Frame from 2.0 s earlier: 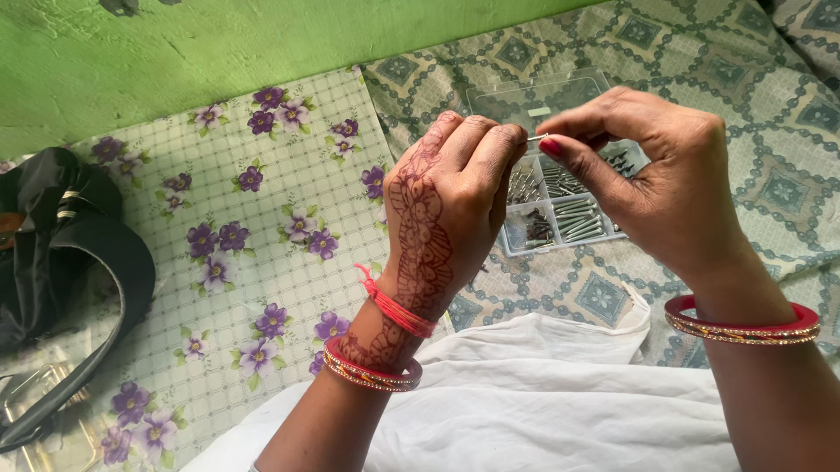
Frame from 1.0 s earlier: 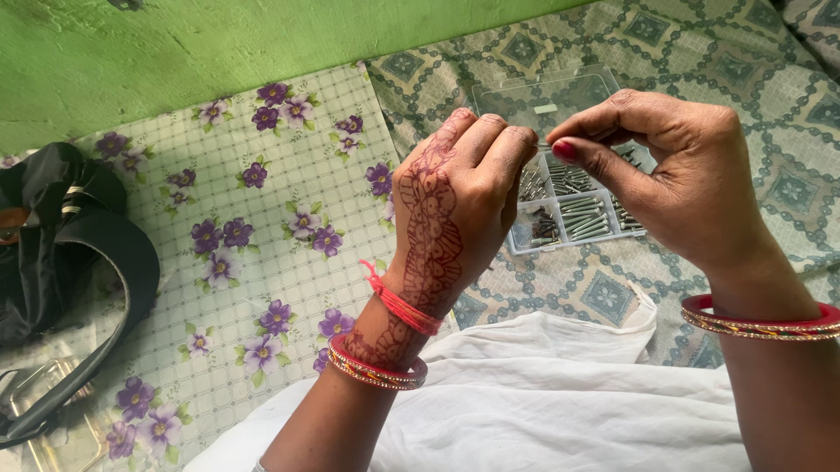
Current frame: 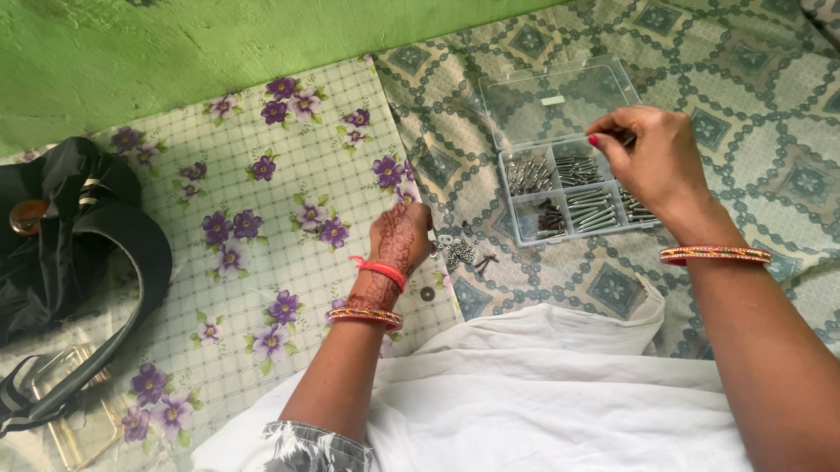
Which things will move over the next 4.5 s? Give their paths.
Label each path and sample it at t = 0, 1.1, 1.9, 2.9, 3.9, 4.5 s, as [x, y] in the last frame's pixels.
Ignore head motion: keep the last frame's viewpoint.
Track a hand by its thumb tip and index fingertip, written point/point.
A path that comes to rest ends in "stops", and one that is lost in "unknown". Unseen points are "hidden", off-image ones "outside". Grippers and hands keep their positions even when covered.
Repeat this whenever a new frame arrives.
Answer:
flat metal washer: hidden hidden hidden [529, 134] [521, 140] [516, 151]
left hand: [432, 242]/[423, 224] [448, 240]/[453, 230] [437, 228]/[439, 224] [517, 146]/[514, 143] [511, 148]/[510, 142] [501, 155]/[502, 150]
right hand: [597, 138]/[594, 132] [527, 171]/[522, 161] [508, 206]/[503, 198] [547, 145]/[536, 129] [538, 146]/[532, 133] [531, 158]/[522, 147]

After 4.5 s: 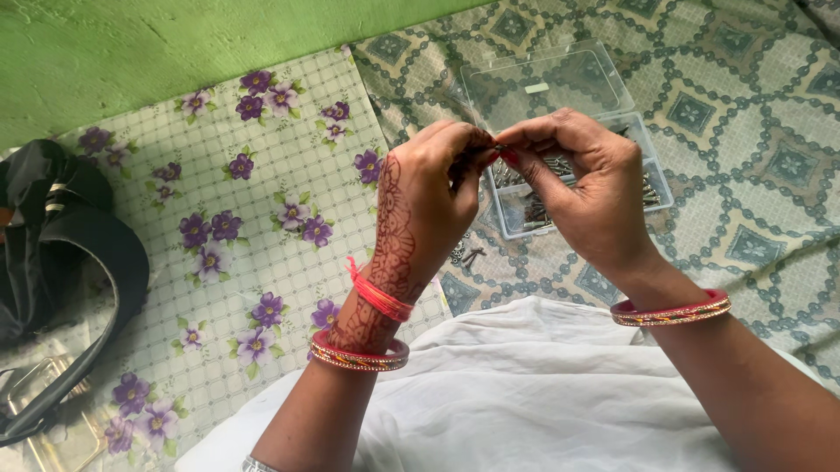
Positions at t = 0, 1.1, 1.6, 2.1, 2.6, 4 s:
flat metal washer: [497, 147] [492, 157] [499, 175] [504, 188] [508, 198] [508, 198]
left hand: [482, 151]/[483, 146] [469, 162]/[461, 123] [439, 231]/[440, 222] [428, 234]/[433, 228] [441, 232]/[443, 229] [480, 145]/[479, 139]
right hand: [513, 154]/[503, 142] [512, 166]/[499, 151] [521, 211]/[520, 205] [547, 215]/[521, 209] [522, 186]/[505, 178] [506, 141]/[500, 136]

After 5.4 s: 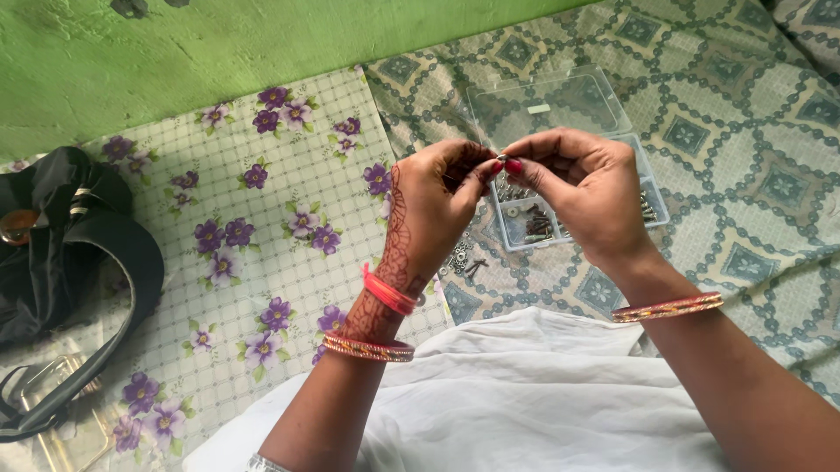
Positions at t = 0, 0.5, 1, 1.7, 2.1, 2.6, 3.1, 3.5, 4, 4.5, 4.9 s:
flat metal washer: [501, 159] [534, 201] hidden hidden hidden hidden hidden hidden hidden hidden hidden
left hand: [489, 163]/[490, 158] [436, 240]/[437, 236] [430, 245]/[429, 239] [413, 226]/[415, 221] [435, 262]/[433, 254] [477, 187]/[472, 186] [491, 175]/[490, 172] [478, 178]/[478, 173] [496, 169]/[491, 164] [478, 171]/[474, 166] [481, 171]/[478, 168]
right hand: [516, 164]/[508, 151] [543, 209]/[536, 200] [527, 205]/[523, 197] [513, 198]/[509, 190] [510, 200]/[505, 192] [504, 188]/[494, 175] [510, 180]/[504, 169] [500, 184]/[496, 173] [515, 168]/[509, 159] [497, 182]/[493, 171] [502, 180]/[498, 168]

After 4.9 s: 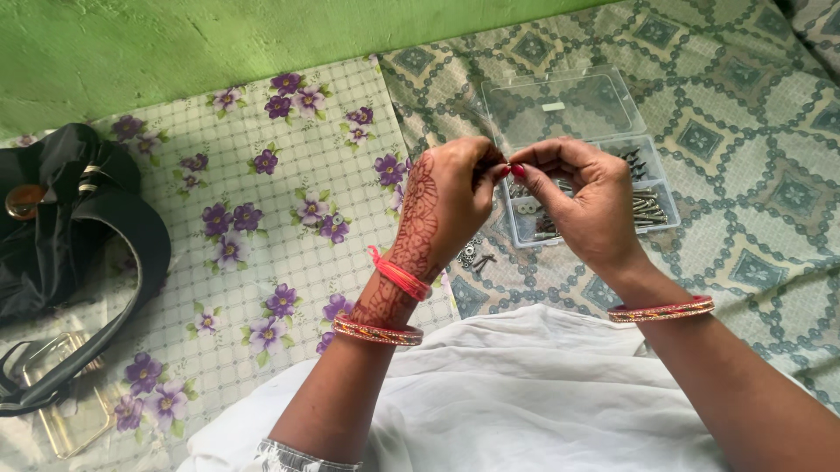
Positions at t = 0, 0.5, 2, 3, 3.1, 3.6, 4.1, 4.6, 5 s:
left hand: [498, 163]/[494, 159] [461, 219]/[465, 218] [510, 158]/[506, 156] [517, 160]/[511, 158] [518, 162]/[509, 160] [460, 224]/[464, 223] [461, 230]/[465, 230] [495, 196]/[498, 203] [493, 187]/[502, 195]
right hand: [519, 172]/[516, 160] [532, 200]/[531, 196] [533, 166]/[523, 152] [538, 156]/[532, 145] [530, 167]/[522, 152] [549, 211]/[545, 205] [548, 188]/[542, 183] [508, 207]/[505, 193] [519, 196]/[513, 184]

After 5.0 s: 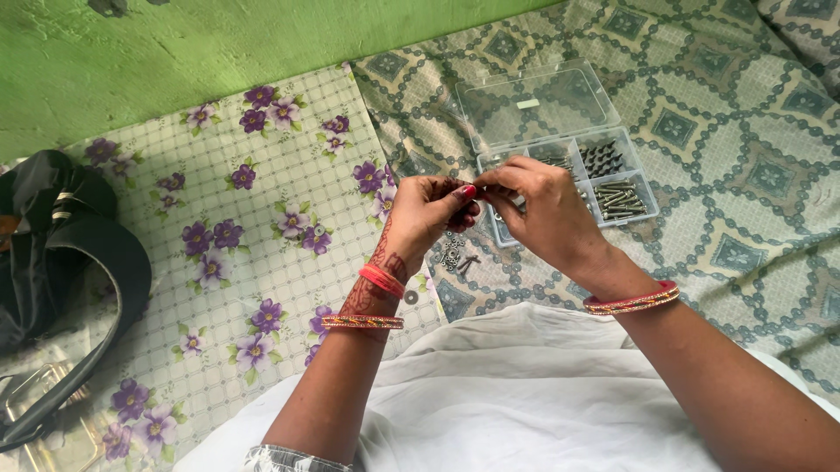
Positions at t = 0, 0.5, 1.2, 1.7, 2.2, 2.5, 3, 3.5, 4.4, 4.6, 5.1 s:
small metal washer: hidden hidden hidden hidden hidden hidden hidden [478, 178] [484, 162] stops
left hand: [467, 188]/[477, 196] [471, 200]/[474, 205] [467, 219]/[465, 225] [460, 236]/[451, 235] [455, 259]/[447, 247] [453, 252]/[447, 241] [448, 242]/[444, 238] [467, 179]/[468, 179] [479, 163]/[478, 162] stops
right hand: [490, 196]/[483, 185] [599, 146]/[594, 138] [630, 170]/[628, 162] [592, 174]/[591, 166] [578, 196]/[578, 190] [570, 177]/[570, 171] [572, 165]/[570, 160] [490, 183]/[481, 172] [494, 167]/[488, 157] stops

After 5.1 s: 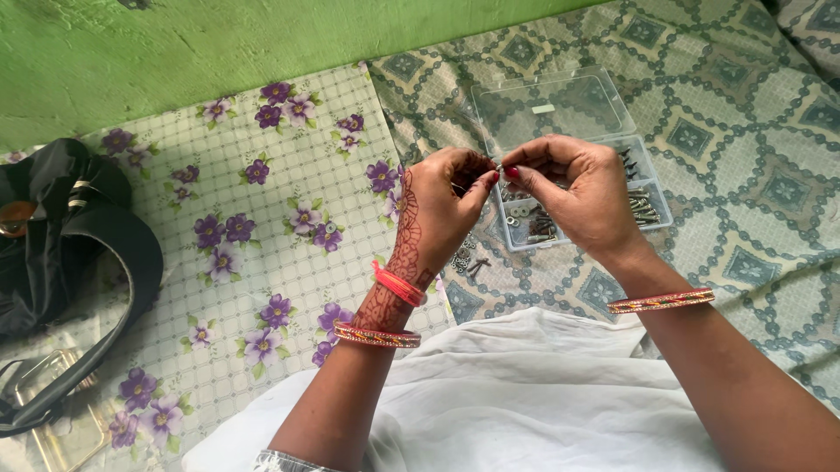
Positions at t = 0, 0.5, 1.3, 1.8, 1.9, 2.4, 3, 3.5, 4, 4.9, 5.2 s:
small metal washer: [500, 168] [511, 171] [523, 182] hidden hidden hidden hidden hidden hidden hidden hidden
small dark metal ring: hidden hidden hidden [492, 196] [472, 184] [409, 212] [341, 241] stops
small silver nut: hidden hidden hidden hidden hidden hidden hidden [470, 187] [492, 181] [490, 171] [491, 169]
left hand: [495, 171]/[488, 169] [491, 176]/[489, 172] [469, 234]/[472, 233] [479, 195]/[481, 190] [462, 186]/[465, 181] [341, 220]/[345, 219] [447, 256]/[443, 252] [470, 188]/[468, 174] [482, 183]/[483, 141] [485, 172]/[481, 173] [489, 173]/[480, 170]
right hand: [516, 172]/[507, 159] [519, 180]/[514, 172] [530, 188]/[526, 180] [509, 198]/[500, 190] [508, 201]/[499, 192] [475, 246]/[468, 239] [488, 223]/[480, 215] [483, 205]/[476, 190] [505, 183]/[494, 172] [504, 180]/[501, 170] [504, 177]/[501, 167]

